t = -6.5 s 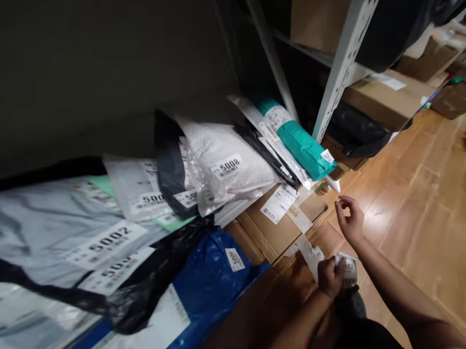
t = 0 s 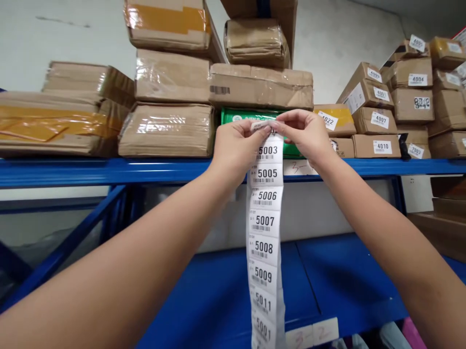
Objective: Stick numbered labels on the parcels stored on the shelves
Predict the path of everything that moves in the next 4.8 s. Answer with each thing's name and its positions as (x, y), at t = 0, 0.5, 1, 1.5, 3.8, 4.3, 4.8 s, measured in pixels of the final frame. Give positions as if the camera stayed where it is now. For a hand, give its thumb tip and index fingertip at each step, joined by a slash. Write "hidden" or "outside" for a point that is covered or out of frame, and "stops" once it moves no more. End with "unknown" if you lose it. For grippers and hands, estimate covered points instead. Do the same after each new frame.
strip of numbered labels: (265, 233) (277, 206) (238, 232) (238, 229) (240, 250) (221, 229) (213, 226)
cardboard parcel with blue tape: (261, 8) (261, 8) (261, 8) (261, 8) (261, 8) (261, 8) outside
label 5002: (265, 127) (258, 90) (260, 93) (261, 88) stops
label 5003: (267, 151) (261, 123) (254, 119) (263, 116) (251, 31) stops
label 5005: (267, 174) (258, 143) (239, 142) (243, 139) hidden outside outside
label 5006: (266, 198) (262, 164) (243, 167) (244, 165) (241, 185) (233, 194) (224, 196)
label 5007: (264, 222) (271, 181) (243, 193) (245, 190) (243, 215) (225, 219) (215, 222)
label 5008: (263, 248) (278, 206) (242, 220) (242, 223) (242, 245) (216, 243) (202, 248)
label 5009: (263, 275) (282, 233) (237, 250) (235, 261) (237, 282) (204, 267) (189, 270)
label 5011: (263, 302) (284, 260) (229, 284) (225, 302) (228, 319) hidden hidden
left hand: (275, 127)/(272, 132) (249, 118)/(246, 127) (220, 106)/(226, 127) (232, 106)/(232, 109) (220, 157)/(199, 172) (221, 161)/(212, 173) (213, 161)/(203, 174)
right hand: (264, 123)/(275, 124) (256, 82)/(257, 86) (236, 92)/(255, 89) (224, 109)/(241, 105) unknown

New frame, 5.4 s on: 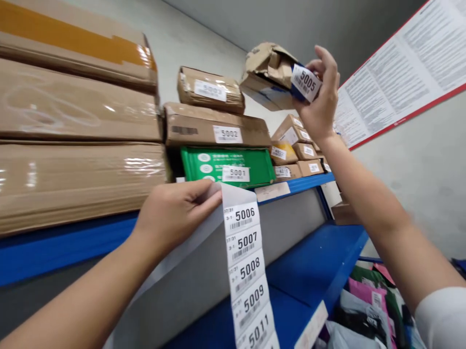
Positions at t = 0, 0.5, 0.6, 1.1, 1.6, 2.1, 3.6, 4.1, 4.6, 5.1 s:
strip of numbered labels: (248, 269) (353, 284) (376, 287) (377, 288) (395, 276) (396, 285) (166, 335) outside outside outside
cardboard parcel with blue tape: (277, 78) (365, 154) (374, 155) (370, 171) (362, 169) (368, 154) (206, 52) hidden hidden hidden
label 5005: (307, 82) (390, 196) (402, 208) (391, 186) (383, 167) (400, 158) hidden hidden hidden hidden
label 5006: (242, 216) (344, 259) (367, 269) (375, 286) (354, 226) (366, 242) (176, 288) (196, 279) (203, 313) (137, 329)
label 5007: (245, 243) (362, 294) (392, 307) (402, 318) (382, 254) (395, 275) (155, 334) (196, 333) outside outside
label 5008: (248, 270) (369, 329) (403, 346) (404, 312) (406, 286) (414, 307) outside outside outside outside
label 5009: (252, 302) hidden hidden hidden (441, 323) (444, 344) outside outside outside outside
label 5011: (257, 333) hidden hidden hidden outside hidden hidden outside outside outside
right hand: (296, 90)/(305, 45) (379, 190)/(376, 187) (385, 202)/(379, 205) (387, 222)/(385, 229) (376, 171)/(367, 156) (380, 163)/(385, 140) (226, 77)/(211, 26) (185, 270)/(207, 240) (205, 326)/(206, 307) (160, 307)/(157, 313)

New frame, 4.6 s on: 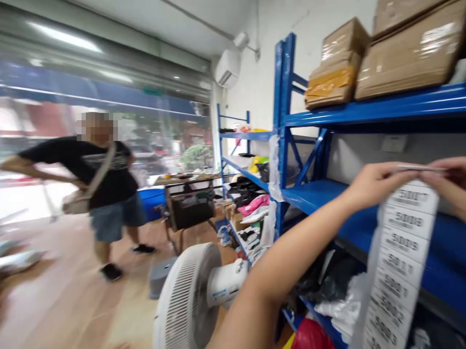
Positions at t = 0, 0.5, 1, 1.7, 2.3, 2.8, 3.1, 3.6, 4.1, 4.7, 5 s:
strip of numbered labels: (400, 257) (380, 231) (329, 181) (337, 187) (333, 172) (328, 167) (327, 161) (335, 165) (321, 150) (321, 155) (327, 148)
label 5006: (415, 170) (384, 148) (397, 64) stops
label 5007: (411, 198) (387, 169) (348, 121) (347, 104) outside outside stops
label 5008: (408, 221) (382, 190) (344, 140) (349, 120) (345, 105) (335, 89) (343, 81) outside outside stops
label 5009: (403, 243) (380, 209) (339, 158) (350, 140) (349, 126) (342, 114) (347, 105) (353, 98) (338, 99) (327, 100) (316, 79)
label 5011: (399, 266) (380, 226) (334, 172) (347, 159) (346, 145) (340, 134) (343, 127) (351, 119) (335, 120) (329, 117) (318, 96)
left hand: (417, 175)/(428, 169) (394, 151)/(387, 160) (349, 120)/(350, 132) (351, 106)/(351, 114) (342, 108)/(342, 125) (334, 92)/(339, 92) (343, 81)/(338, 96) (343, 108)/(340, 120) (327, 106)/(330, 116) (324, 101)/(330, 105) (317, 98)/(317, 108)
right hand: (414, 172)/(418, 168) (397, 145)/(394, 148) (392, 56)/(414, 33) (350, 98)/(363, 99) outside (330, 97)/(340, 86) (341, 80)/(355, 75) outside unknown

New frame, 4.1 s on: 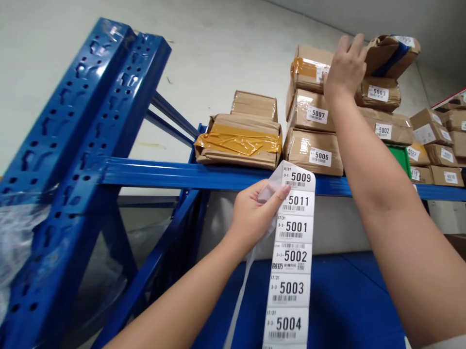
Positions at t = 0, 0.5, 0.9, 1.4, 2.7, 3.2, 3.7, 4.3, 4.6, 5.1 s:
strip of numbered labels: (293, 254) (283, 261) (272, 238) (245, 271) (241, 264) (229, 275) outside outside outside outside
label 5009: (299, 178) (277, 174) (250, 144) (261, 134) (260, 136) (260, 136) hidden hidden hidden hidden
label 5011: (297, 202) (278, 196) (256, 165) (250, 174) (259, 111) (262, 114) hidden hidden hidden hidden
left hand: (296, 187)/(287, 196) (278, 177)/(277, 180) (261, 169)/(252, 180) (245, 177)/(248, 191) (249, 193)/(241, 202) (238, 195)/(227, 204) outside outside outside outside

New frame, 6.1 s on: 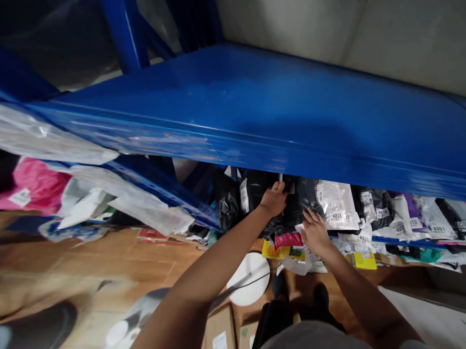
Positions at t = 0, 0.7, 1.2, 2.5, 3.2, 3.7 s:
strip of numbered labels: (306, 242) (297, 231) (302, 223) (303, 264) (303, 235) (297, 228)
left hand: (284, 202)/(285, 196) (279, 193)/(285, 189) (295, 193)/(302, 194) (303, 234)/(302, 241) (281, 210)/(284, 207) (278, 210)/(279, 209)
right hand: (303, 230)/(300, 224) (297, 218)/(295, 212) (307, 207)/(304, 210) (304, 211)/(300, 198) (296, 216)/(292, 219) (293, 208)/(292, 213)

